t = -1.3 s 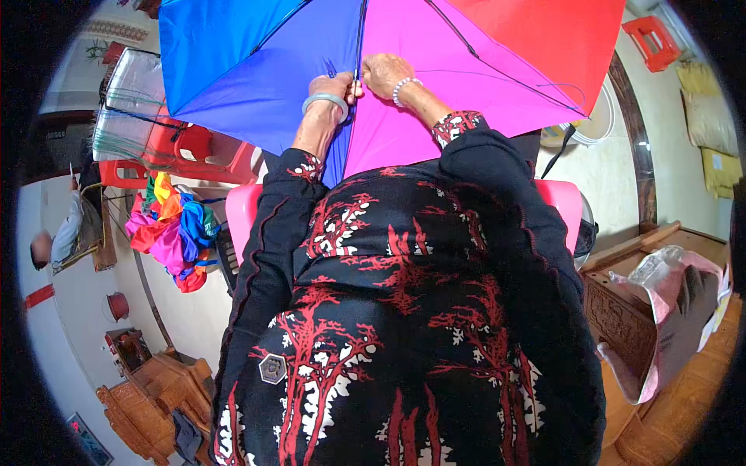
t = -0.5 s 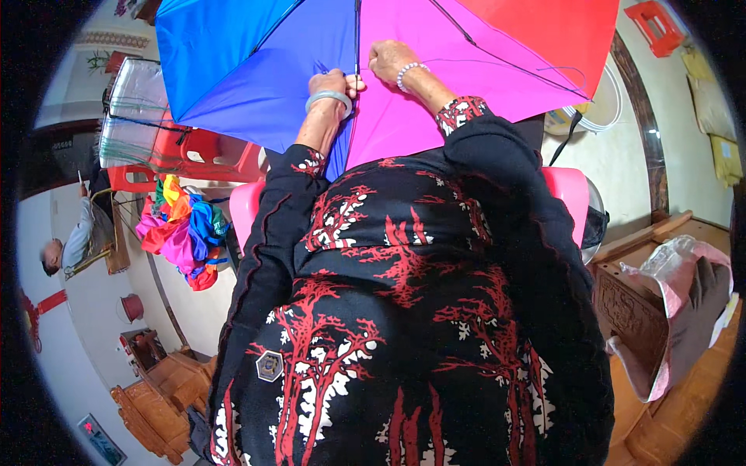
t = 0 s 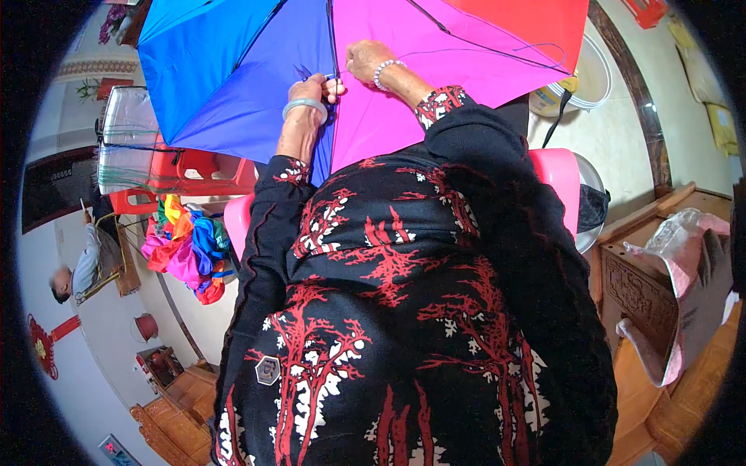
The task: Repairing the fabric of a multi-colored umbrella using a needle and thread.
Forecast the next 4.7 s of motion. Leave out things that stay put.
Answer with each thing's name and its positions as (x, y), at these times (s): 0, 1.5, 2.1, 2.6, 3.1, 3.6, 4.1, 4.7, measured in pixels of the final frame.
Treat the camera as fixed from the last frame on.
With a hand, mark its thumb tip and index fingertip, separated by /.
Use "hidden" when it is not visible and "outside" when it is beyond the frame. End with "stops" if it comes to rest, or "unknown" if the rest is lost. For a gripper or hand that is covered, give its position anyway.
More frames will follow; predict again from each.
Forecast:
rainbow umbrella: (359, 26) (365, 21) (364, 25) (363, 24) (355, 17) (344, 14) (357, 15) (343, 7)
needle with dark thread: (345, 70) (346, 64) (344, 69) (346, 71) (347, 76) (367, 37) hidden outside
small thread snips: (304, 73) (307, 72) (305, 74) (309, 73) (321, 70) (327, 67) (333, 64) (336, 64)
left hand: (321, 76)/(328, 79) (323, 76)/(331, 80) (326, 76)/(333, 79) (329, 77)/(334, 79) (341, 76)/(347, 80) (339, 69)/(349, 76) (355, 73)/(358, 80) (349, 69)/(352, 78)
right hand: (348, 63)/(353, 62) (349, 56)/(351, 53) (349, 66)/(350, 67) (353, 66)/(353, 66) (350, 70)/(355, 69) (362, 30)/(366, 29) unknown

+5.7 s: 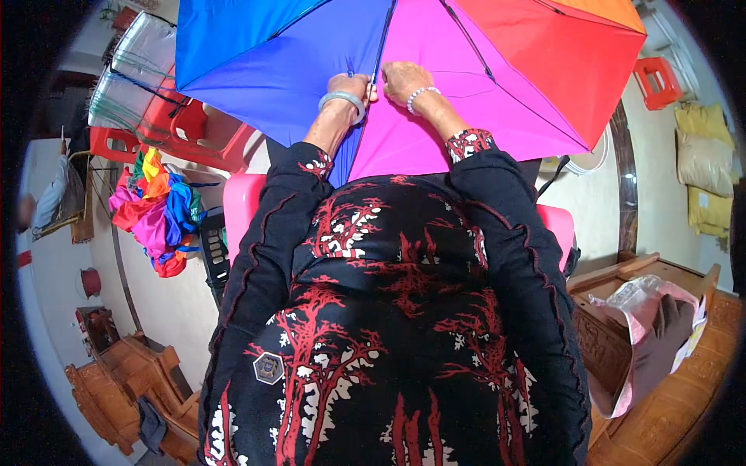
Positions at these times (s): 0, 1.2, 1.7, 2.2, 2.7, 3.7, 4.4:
left hand: (368, 76)/(372, 83) (354, 77)/(357, 81) stops

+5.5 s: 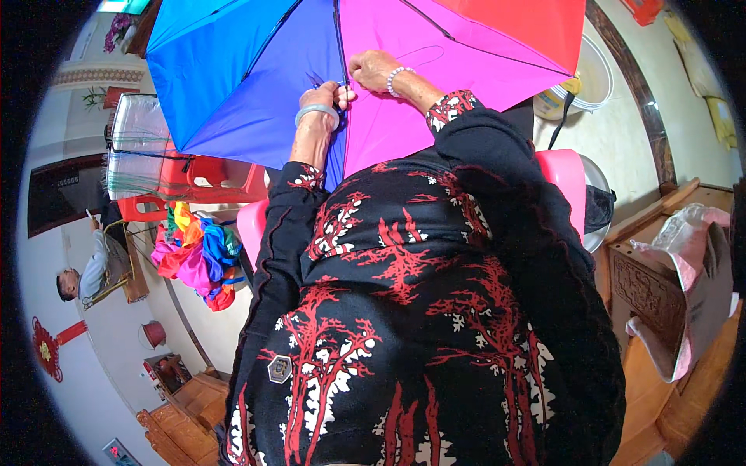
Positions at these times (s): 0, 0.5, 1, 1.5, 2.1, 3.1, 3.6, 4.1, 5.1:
rainbow umbrella: (367, 29) (365, 33) (363, 27) (360, 28) (359, 28) (357, 23) (351, 16) (348, 19) (360, 25)
needle with dark thread: (350, 75) (345, 75) (355, 70) (359, 80) outside hidden (382, 28) (353, 77) (369, 58)
small thread snips: (315, 80) (319, 78) (325, 79) (332, 76) (337, 75) (356, 66) (318, 69) (322, 68) (337, 65)
left hand: (333, 82)/(340, 87) (339, 81)/(345, 87) (344, 79)/(349, 84) (351, 78)/(356, 84) (351, 75)/(359, 81) (358, 79)/(351, 80) (340, 64)/(343, 69) (339, 65)/(343, 71) (349, 71)/(349, 77)
right hand: (356, 72)/(354, 72) (351, 76)/(352, 77) (357, 70)/(364, 69) (361, 75)/(366, 81) outside unknown

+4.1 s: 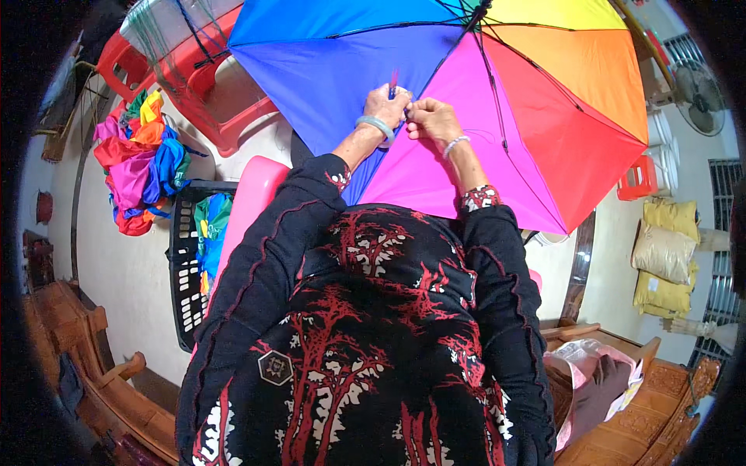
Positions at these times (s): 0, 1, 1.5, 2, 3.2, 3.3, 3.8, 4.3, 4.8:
rainbow umbrella: (449, 70) (447, 79) (447, 81) (473, 44) (475, 56) (471, 56) (469, 63) stops
needle with dark thread: (408, 112) (428, 107) (491, 108) hidden (445, 114) (431, 109) (433, 103) (581, 91) (426, 107)
small thread snips: (393, 85) (401, 91) (404, 95) (412, 103) (405, 86) (402, 81) (403, 84) stops
left hand: (408, 95)/(405, 102) (407, 103)/(400, 107) (403, 113)/(390, 107) (409, 110)/(406, 102) (414, 92)/(412, 100) (415, 92)/(412, 99) (419, 93)/(414, 100) stops
right hand: (414, 111)/(412, 113) (431, 110)/(436, 108) (497, 113)/(498, 115) (501, 89)/(506, 92) (443, 120)/(442, 120) (430, 117)/(430, 116) (443, 100)/(439, 101) (593, 85)/(586, 82) (426, 109)/(430, 107)

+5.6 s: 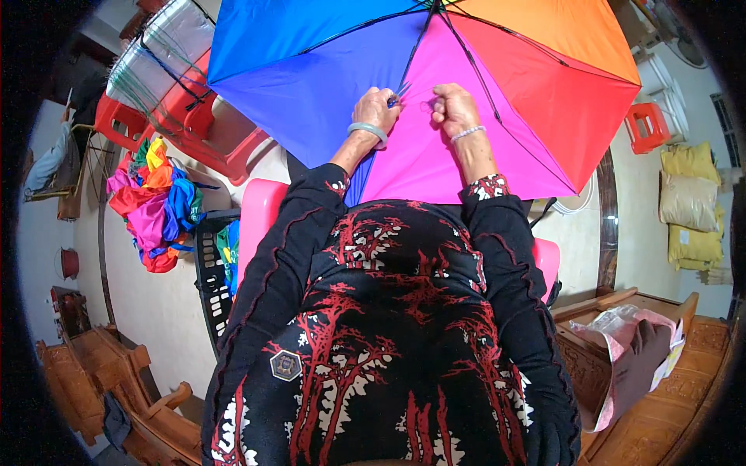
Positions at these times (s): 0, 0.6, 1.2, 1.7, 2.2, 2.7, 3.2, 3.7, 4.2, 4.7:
rainbow umbrella: (429, 56) (424, 60) (424, 61) (420, 68) (424, 65) (425, 65) (430, 36) (433, 16) (432, 18) (436, 9)
needle with dark thread: (435, 97) (434, 92) (403, 103) (411, 113) (409, 105) (403, 110) (397, 113) (635, 83) (570, 115) (477, 138)
small thread snips: (397, 97) (374, 84) (384, 100) (387, 116) (390, 116) (393, 116) (388, 115) (394, 121) (366, 103) (420, 99)
left hand: (398, 107)/(390, 102) (381, 87)/(381, 91) (386, 111)/(377, 106) (376, 126)/(374, 118) (376, 124)/(376, 117) (381, 117)/(379, 117) (380, 116)/(374, 121) (388, 129)/(378, 126) (350, 111)/(348, 103) (414, 105)/(405, 101)
right hand: (437, 87)/(440, 90) (444, 88)/(442, 86) (405, 109)/(407, 108) (413, 115)/(416, 115) (412, 106)/(415, 102) (404, 110)/(409, 110) (399, 113)/(404, 115) (651, 83)/(649, 74) (578, 118)/(576, 113) (483, 136)/(480, 141)

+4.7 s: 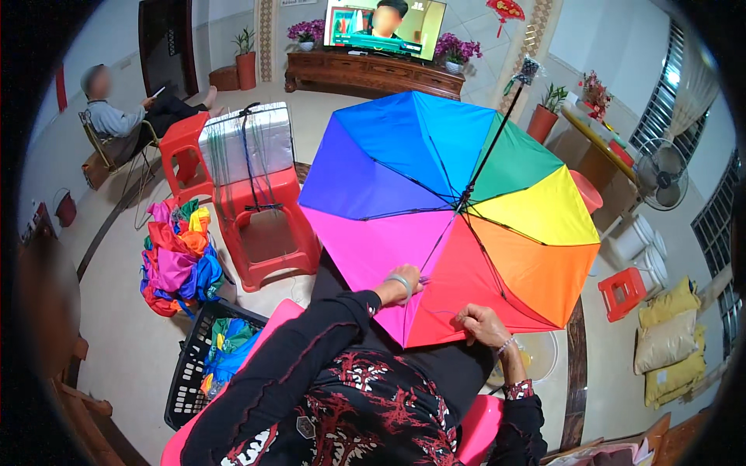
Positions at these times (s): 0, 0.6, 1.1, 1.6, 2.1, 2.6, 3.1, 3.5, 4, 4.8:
rainbow umbrella: (455, 210) (452, 211) (456, 213) (455, 216) (445, 240) (441, 253) (441, 258) stops
needle with dark thread: (459, 319) (438, 339) (608, 235) (458, 275) (426, 282) (410, 287) (405, 287) stops
small thread snips: (423, 281) (421, 289) (413, 286) (415, 289) (396, 275) (394, 273) (390, 272) (392, 272) (381, 265) (383, 264)
left hand: (417, 284)/(411, 280) (414, 295)/(406, 291) (402, 285)/(401, 284) (405, 292)/(402, 293) (400, 283)/(398, 292) (399, 284)/(397, 291) (400, 284)/(399, 291) (401, 283)/(400, 290) (389, 276)/(390, 281) (390, 275)/(391, 280)
right hand: (464, 318)/(461, 322) (443, 338)/(439, 341) (624, 233)/(619, 227) (464, 268)/(460, 270) (429, 282)/(429, 284) (415, 290)/(415, 286) (407, 289)/(408, 290) (407, 287)/(407, 286) stops

